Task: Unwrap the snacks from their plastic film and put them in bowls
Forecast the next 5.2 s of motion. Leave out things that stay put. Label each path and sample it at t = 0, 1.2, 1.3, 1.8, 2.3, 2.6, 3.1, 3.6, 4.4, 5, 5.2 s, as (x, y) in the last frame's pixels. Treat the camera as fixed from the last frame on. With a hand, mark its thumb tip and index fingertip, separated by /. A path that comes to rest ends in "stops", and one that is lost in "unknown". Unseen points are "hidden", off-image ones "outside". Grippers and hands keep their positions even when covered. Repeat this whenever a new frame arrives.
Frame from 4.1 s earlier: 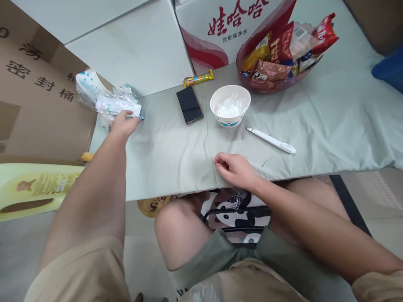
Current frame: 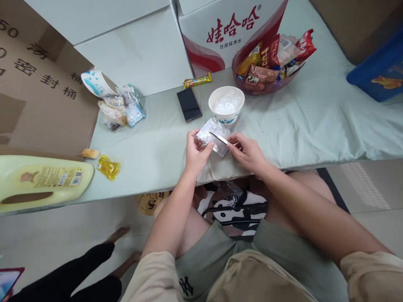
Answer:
white snack packets: (214, 137) (214, 153) (217, 154) (220, 150) (218, 150) (220, 149) (219, 145) (231, 140) (219, 133) (253, 89) (252, 50)
clear plastic film: (214, 137) (208, 151) (210, 151) (215, 144) (216, 144) (218, 146) (214, 153) (214, 148) (220, 158) (217, 150) (218, 149)
white utility knife: (229, 144) (253, 137) stops
left hand: (215, 142)/(200, 132) (190, 136)/(186, 139) (185, 136)/(181, 139) (192, 137)/(184, 131) (186, 136)/(178, 138) (203, 145)/(192, 161) (212, 148)/(209, 155) (217, 147)/(209, 155) (221, 146)/(216, 147) (205, 138)/(202, 144) (206, 138)/(204, 144)
right hand: (226, 145)/(224, 144) (233, 162)/(228, 145) (235, 167)/(227, 147) (250, 136)/(248, 143) (237, 152)/(237, 148) (226, 175)/(227, 178) (223, 162)/(222, 145) (227, 158)/(227, 140) (219, 142)/(219, 132) (258, 102)/(254, 88) (261, 60)/(259, 47)

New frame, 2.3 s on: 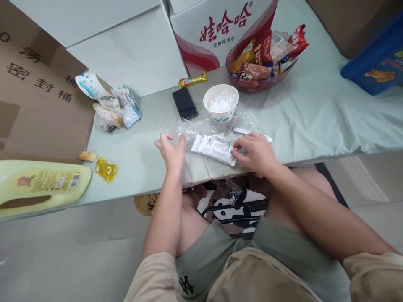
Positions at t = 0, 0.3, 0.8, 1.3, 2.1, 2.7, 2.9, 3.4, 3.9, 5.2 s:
white snack packets: (214, 149) (216, 148) (215, 144) (227, 138) (218, 131) (251, 85) (249, 46) (240, 51) (235, 62) (234, 58)
clear plastic film: (213, 143) (214, 145) (210, 152) (210, 147) (216, 157) (213, 149) (214, 147) (210, 145) (209, 144) (210, 151)
left hand: (183, 136)/(175, 138) (200, 145)/(190, 161) (208, 147)/(206, 154) (213, 146)/(205, 154) (217, 145)/(213, 146) (201, 138)/(198, 143) (202, 138)/(200, 143) (201, 133)/(197, 141) (203, 134)/(198, 142) (181, 145)/(183, 151)
right hand: (233, 151)/(233, 147) (223, 173)/(224, 177) (220, 161)/(218, 144) (224, 157)/(223, 138) (216, 141)/(215, 131) (252, 100)/(248, 86) (253, 58)/(251, 44) (234, 51)/(238, 36) (229, 47)/(232, 49) (231, 142)/(231, 143)

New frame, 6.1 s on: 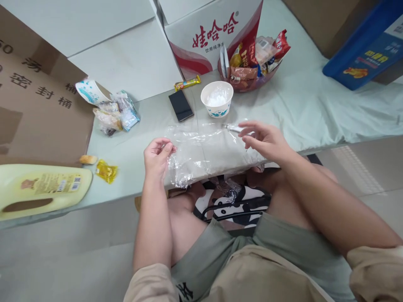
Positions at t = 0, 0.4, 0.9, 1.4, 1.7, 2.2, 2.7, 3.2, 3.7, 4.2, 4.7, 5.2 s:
clear plastic film: (208, 154) (211, 157) (210, 156) (212, 159) (203, 161) (204, 149) (206, 149) (206, 150) (203, 142) (199, 139) (204, 147) (202, 146)
left hand: (175, 144)/(165, 141) (177, 159)/(175, 158) (168, 132)/(168, 143) (192, 136)/(187, 146) (164, 130)/(180, 137) (193, 138)/(179, 127) (200, 155)/(199, 143) (190, 139)/(186, 142) (199, 143)/(196, 140) (191, 144)/(188, 139) (194, 146)/(191, 145) (193, 145)/(189, 141)
right hand: (239, 138)/(235, 124) (241, 137)/(239, 138) (235, 149)/(232, 131) (218, 151)/(213, 136) (205, 156)/(212, 159) (214, 135)/(215, 136) (219, 145)/(215, 143) (214, 143)/(216, 132) (215, 137)/(218, 142) (217, 139)/(212, 130) (223, 146)/(217, 128) (219, 150)/(215, 152)

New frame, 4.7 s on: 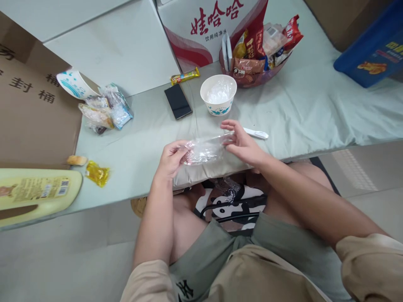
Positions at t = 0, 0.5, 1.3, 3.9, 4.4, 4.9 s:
clear plastic film: (205, 149) (202, 148) (212, 135) hidden hidden hidden
blue snack packet: (122, 116) (122, 116) (122, 116) (122, 116) (122, 116) (129, 120)
clear plastic film: (122, 116) (122, 116) (122, 116) (122, 116) (122, 116) (129, 120)
left hand: (194, 148)/(190, 147) (193, 147)/(188, 142) (194, 142)/(185, 139) (222, 158)/(214, 163) unknown
right hand: (226, 148)/(219, 128) (221, 152)/(217, 154) (220, 152)/(215, 136) (178, 79)/(191, 85) (136, 129)/(126, 117) (126, 121)/(124, 116)

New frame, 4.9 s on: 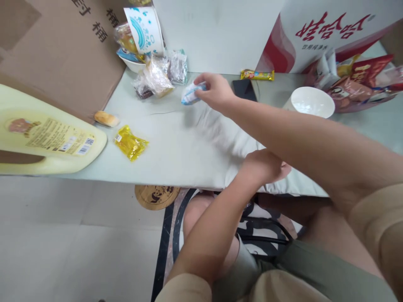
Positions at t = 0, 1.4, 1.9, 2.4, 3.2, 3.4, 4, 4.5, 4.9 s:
white utility knife: hidden (346, 141) (336, 141) (339, 141) (369, 143) stops
blue snack packet: (193, 93) (278, 128) (289, 132) (281, 143) (304, 154) (301, 155) (298, 160) (293, 158) (290, 143)
clear plastic film: (193, 93) (275, 128) (285, 132) (277, 143) (285, 144) (283, 147) (281, 150) (277, 149) (280, 141)
left hand: (284, 166)/(280, 171) (294, 136)/(268, 118) (298, 138)/(279, 118) (288, 149)/(280, 127) (283, 135)/(273, 130) (286, 136)/(275, 131) (279, 131)/(272, 133) (278, 129)/(271, 131) (261, 122)/(253, 125)
right hand: (200, 93)/(196, 86) (337, 145)/(323, 145) (328, 145)/(307, 143) (331, 143)/(321, 137) (308, 159)/(305, 157) (309, 157)/(300, 145) (309, 158)/(296, 158) (303, 159)/(290, 156) (332, 151)/(320, 149)

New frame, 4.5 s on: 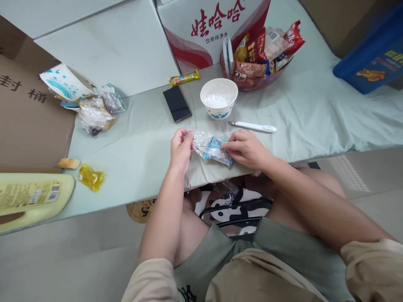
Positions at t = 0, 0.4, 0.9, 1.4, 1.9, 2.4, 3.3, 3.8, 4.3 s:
blue snack packet: (219, 152) (210, 140) (208, 137) (207, 141) (207, 143) (207, 152) (209, 154) (213, 152) (215, 151)
clear plastic film: (208, 147) (208, 139) (207, 137) (208, 141) (208, 143) (207, 155) (210, 164) (214, 157) (217, 148)
left hand: (196, 132)/(191, 136) (180, 130)/(175, 135) (178, 134)/(175, 135) (174, 129)/(172, 129) (180, 137)/(181, 136) (183, 160)/(186, 172) (185, 148)/(184, 148) (177, 133)/(175, 136) (180, 134)/(174, 134)
right hand: (226, 150)/(219, 150) (246, 136)/(238, 137) (236, 140)/(229, 132) (246, 139)/(237, 132) (242, 136)/(242, 139) (238, 153)/(241, 161) (237, 139)/(234, 135) (242, 130)/(240, 125) (250, 105)/(251, 106)

